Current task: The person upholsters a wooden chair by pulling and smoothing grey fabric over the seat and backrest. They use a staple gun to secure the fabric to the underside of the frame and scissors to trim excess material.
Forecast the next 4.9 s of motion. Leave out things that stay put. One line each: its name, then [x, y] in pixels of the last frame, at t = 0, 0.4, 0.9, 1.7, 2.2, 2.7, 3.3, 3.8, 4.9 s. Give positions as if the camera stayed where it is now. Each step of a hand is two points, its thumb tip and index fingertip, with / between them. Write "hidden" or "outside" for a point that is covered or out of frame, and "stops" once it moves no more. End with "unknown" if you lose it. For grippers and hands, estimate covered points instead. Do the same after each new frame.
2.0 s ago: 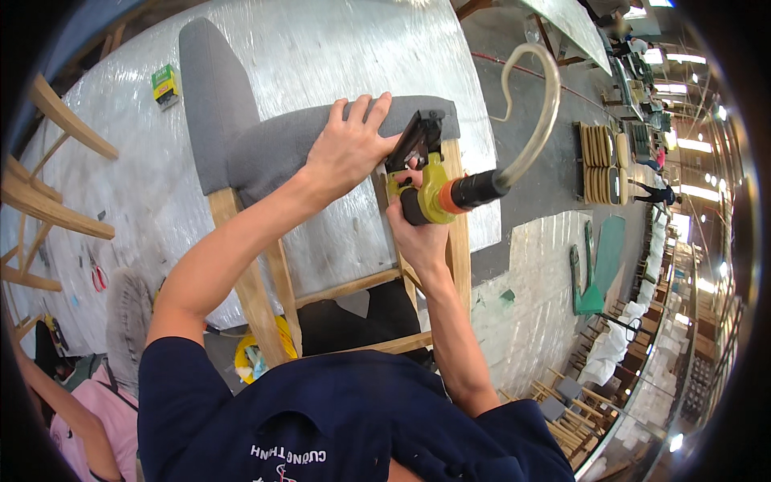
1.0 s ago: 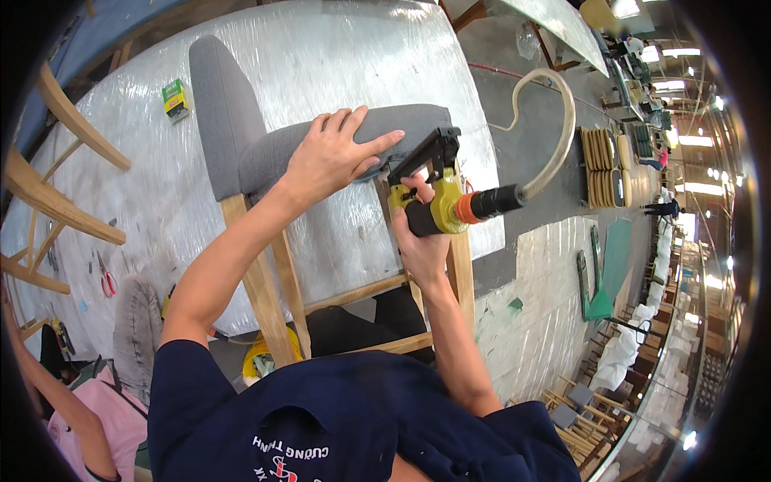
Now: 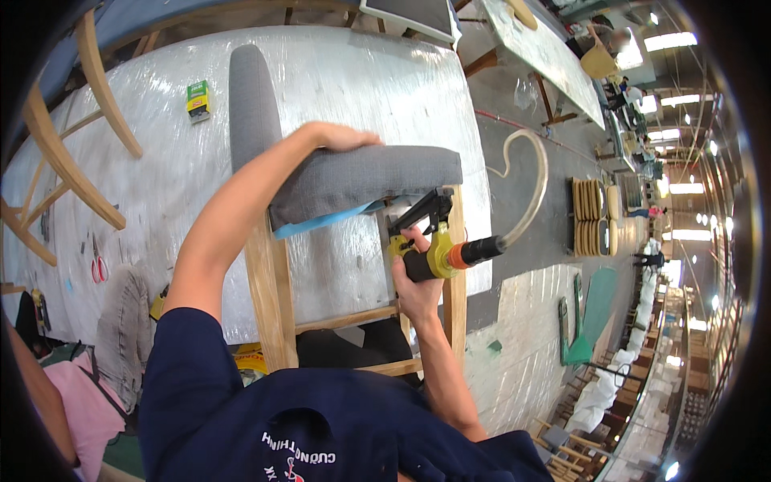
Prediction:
yellow pneumatic staple gun: [431, 243] [432, 237] [412, 215] [422, 240] [400, 218] [404, 230] [411, 236] [390, 220] [386, 224]
left hand: [380, 146]/[383, 145] [383, 189]/[403, 164] [374, 187]/[402, 174] [363, 173]/[380, 153] [360, 196]/[386, 180] [357, 204]/[388, 167] [356, 184]/[368, 155] [349, 194]/[375, 172] [344, 200]/[363, 174]
right hand: [396, 261]/[405, 235] [397, 244]/[408, 221] [380, 233]/[386, 215] [385, 255]/[395, 231] [368, 231]/[374, 213] [368, 244]/[377, 221] [376, 250]/[383, 226] [353, 237]/[360, 214] [353, 242]/[360, 217]

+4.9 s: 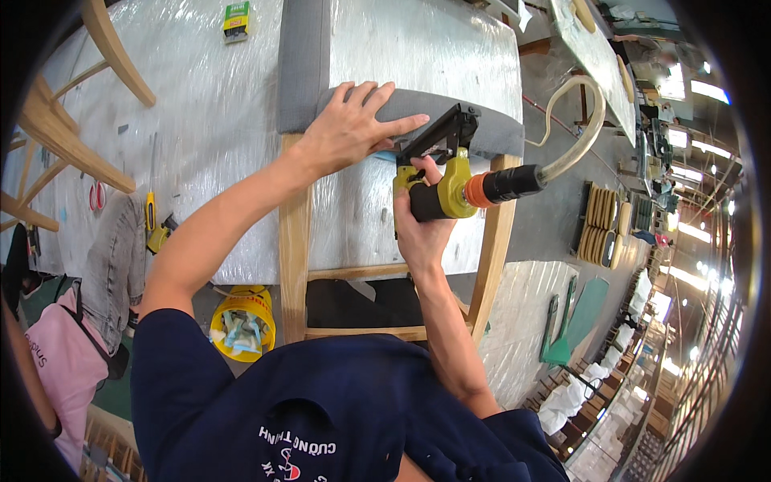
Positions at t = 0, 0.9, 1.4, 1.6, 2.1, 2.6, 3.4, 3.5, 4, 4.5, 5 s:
grey upholstered wooden chair: [388, 135] [390, 134] [382, 136] [378, 132] [388, 129] [386, 135] [375, 124] [375, 124] [363, 134] [361, 133] [364, 127]
yellow pneumatic staple gun: [445, 178] [446, 195] [430, 176] [414, 166] [427, 182] [423, 184] [411, 180] [413, 178] [400, 174] [381, 164] [399, 176]
left hand: [397, 143]/[426, 119] [401, 76]/[397, 77] [378, 130]/[409, 108] [375, 135]/[405, 108] [369, 106]/[381, 84] [363, 128]/[384, 95] [344, 101]/[359, 82] [340, 64]/[341, 48] [348, 136]/[372, 101] [335, 136]/[363, 95] [343, 115]/[356, 82]
right hand: [403, 191]/[417, 165] [394, 206]/[410, 173] [387, 194]/[396, 168] [377, 183]/[387, 159] [386, 195]/[397, 169] [382, 199]/[393, 172] [366, 191]/[376, 167] [370, 192]/[382, 162] [361, 194]/[370, 168] [351, 183]/[358, 159] [362, 195]/[370, 169]

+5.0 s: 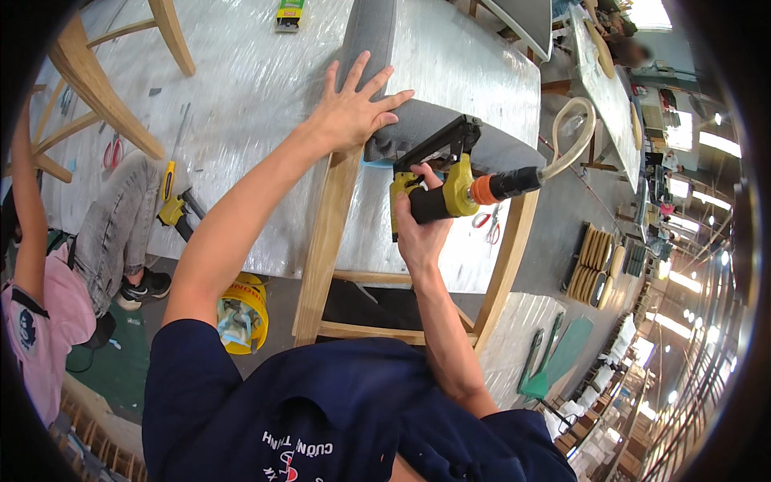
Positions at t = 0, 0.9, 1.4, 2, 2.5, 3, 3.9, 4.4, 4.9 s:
grey upholstered wooden chair: [422, 133] [413, 142] [415, 136] [430, 142] [456, 156] [474, 157] [477, 165] [681, 233] [692, 323]
yellow pneumatic staple gun: [443, 183] [424, 171] [425, 165] [417, 157] [549, 307] [464, 266] [470, 263] stops
left hand: [392, 119]/[409, 92] [371, 136]/[358, 76] [372, 147]/[358, 79] [362, 137]/[357, 81] [360, 153]/[375, 114] [384, 152]/[396, 113] [361, 59]/[322, 42] unknown
right hand: [402, 197]/[414, 174] [387, 181]/[397, 158] [385, 178]/[394, 155] [377, 172]/[389, 155] [556, 303]/[546, 287] [441, 260]/[432, 260] [499, 243]/[492, 234] [585, 303]/[594, 278] [444, 260]/[460, 243]

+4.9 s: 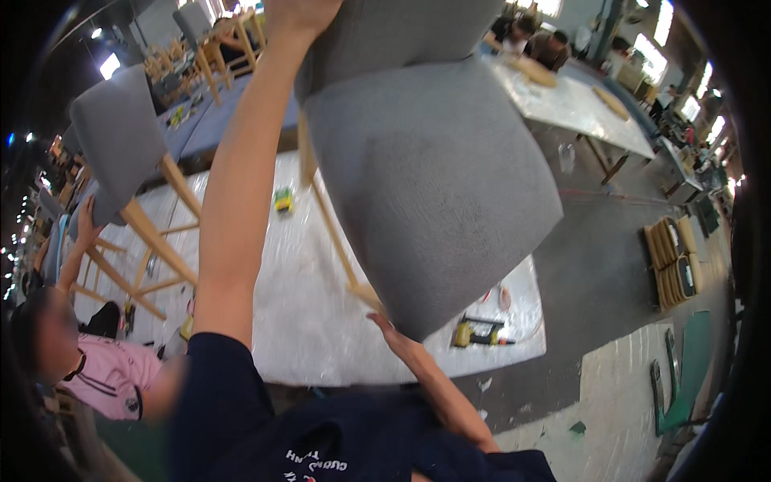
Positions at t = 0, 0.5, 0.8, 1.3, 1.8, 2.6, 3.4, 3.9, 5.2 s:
grey upholstered wooden chair: [422, 181] [353, 193] [326, 182] [340, 188] [365, 202] [357, 192] [346, 150] [337, 142] [344, 169]
left hand: outside outside [206, 209]/[233, 168] [272, 309]/[282, 271] [277, 323]/[267, 270] [333, 303]/[287, 242] [319, 256]/[315, 228] [313, 244]/[293, 203] [294, 288]/[277, 223]
right hand: [373, 314]/[385, 300] [356, 238]/[351, 187] [324, 235]/[310, 182] [295, 283]/[251, 237] [356, 151]/[345, 107] [387, 168]/[414, 122] [324, 251]/[319, 227] [316, 228]/[302, 203] [318, 265]/[326, 226]

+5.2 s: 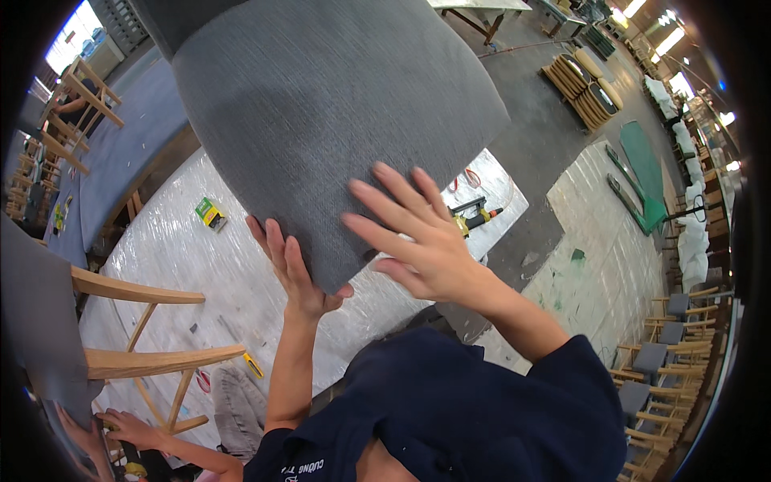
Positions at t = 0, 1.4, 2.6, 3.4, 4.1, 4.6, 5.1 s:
grey upholstered wooden chair: [337, 120] [381, 83] outside [590, 92] [596, 115] [565, 102] [525, 57]
left hand: [357, 295]/[291, 238] [241, 233]/[220, 194] [297, 121]/[284, 122] [489, 110]/[430, 65] [537, 26]/[521, 21] [568, 195]/[576, 164] [362, 130]/[353, 115]
right hand: [382, 252]/[367, 200] [484, 125]/[466, 81] outside [653, 190]/[646, 181] [646, 211]/[642, 197] [661, 198]/[657, 185] [578, 107]/[580, 96]

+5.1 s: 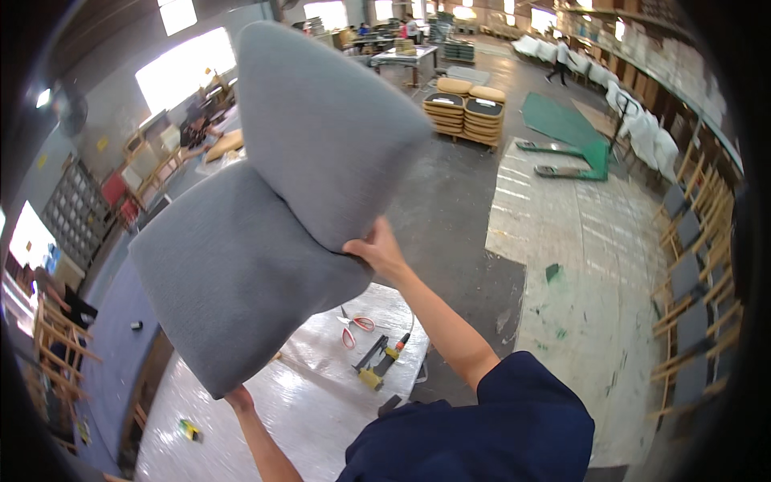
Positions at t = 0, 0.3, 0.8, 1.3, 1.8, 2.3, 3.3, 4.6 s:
grey upholstered wooden chair: [259, 247] [243, 275] [182, 405] [222, 404] [208, 391] [208, 391] [208, 391] [218, 393]
red-handled scissors: [352, 325] [352, 325] [352, 325] [352, 325] [363, 336] [377, 350] [393, 327] [353, 333]
left hand: [206, 373]/[206, 357] [195, 391]/[194, 377] [174, 474]/[169, 458] outside outside unknown
right hand: [347, 240]/[365, 207] [309, 254]/[318, 216] [199, 399]/[197, 338] [298, 316]/[287, 319] [373, 330]/[378, 321] [384, 339]/[381, 348] [395, 320]/[395, 334] [361, 331]/[363, 340]

